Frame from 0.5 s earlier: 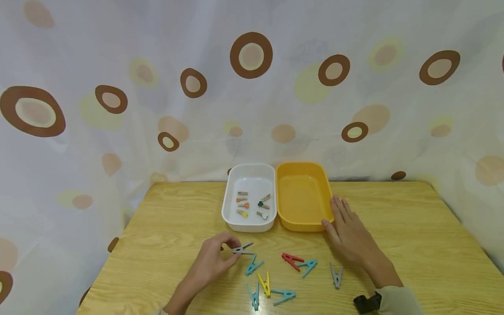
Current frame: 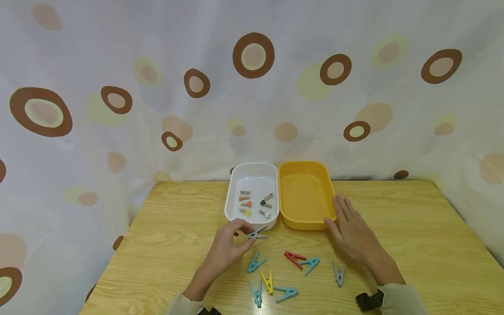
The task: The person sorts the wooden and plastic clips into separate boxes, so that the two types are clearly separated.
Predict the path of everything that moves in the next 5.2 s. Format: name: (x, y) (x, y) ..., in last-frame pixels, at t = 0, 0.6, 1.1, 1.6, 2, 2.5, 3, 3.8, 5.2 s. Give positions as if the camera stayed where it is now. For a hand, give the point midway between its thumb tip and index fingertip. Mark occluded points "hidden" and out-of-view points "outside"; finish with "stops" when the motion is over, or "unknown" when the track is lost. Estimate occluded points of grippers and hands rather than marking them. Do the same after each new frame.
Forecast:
gray plastic clothespin: (257, 234) (273, 218) (287, 205) (297, 198) (298, 195) (299, 196) (299, 209) stops
left hand: (261, 232) (276, 216) (291, 204) (300, 197) (301, 194) (302, 195) (302, 195) (297, 204) (265, 243)

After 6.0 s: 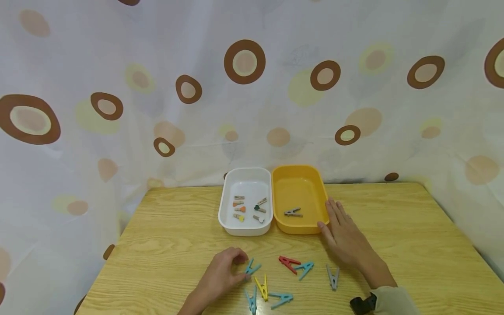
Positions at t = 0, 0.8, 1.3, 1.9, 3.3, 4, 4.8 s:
light blue plastic clothespin: (251, 269) (250, 268) (252, 264) (254, 260) (293, 211) (308, 204) (313, 205)
left hand: (256, 266) (255, 266) (256, 261) (258, 256) (296, 209) (310, 202) (314, 202)

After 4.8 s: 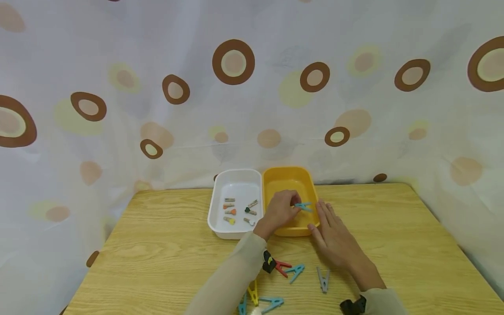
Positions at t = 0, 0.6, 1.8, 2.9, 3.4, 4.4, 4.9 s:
light blue plastic clothespin: (243, 306) (243, 306) (243, 306) (243, 306) (243, 306) (244, 303) (248, 278)
left hand: (304, 204) (300, 204) (284, 226) (250, 272) (247, 291) (245, 293) (247, 273)

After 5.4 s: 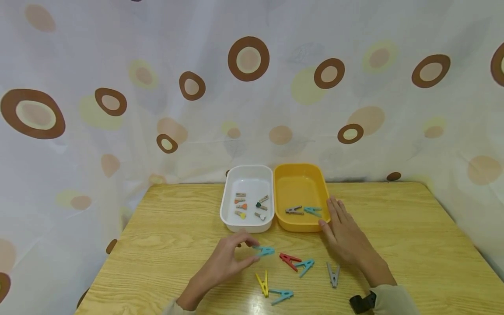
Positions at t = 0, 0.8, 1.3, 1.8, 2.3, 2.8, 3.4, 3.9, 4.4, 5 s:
light blue plastic clothespin: (265, 251) (279, 223) (294, 210) (302, 203) (309, 197) (311, 195) (312, 199) stops
left hand: (265, 248) (279, 222) (294, 209) (301, 202) (309, 195) (312, 193) (314, 196) (315, 192) (312, 194) (307, 202)

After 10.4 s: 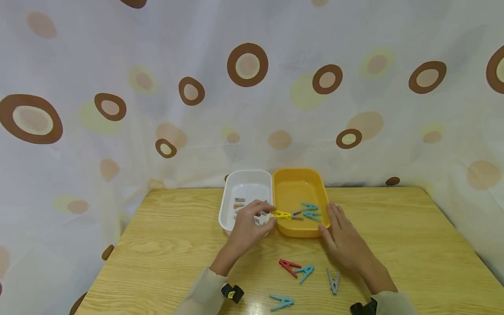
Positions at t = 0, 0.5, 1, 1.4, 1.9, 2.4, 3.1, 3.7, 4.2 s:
yellow plastic clothespin: (282, 215) (290, 202) (294, 200) (293, 200) (292, 199) (293, 206) stops
left hand: (281, 212) (292, 201) (297, 197) (297, 196) (297, 197) (298, 200) (296, 200) (291, 215) (291, 235)

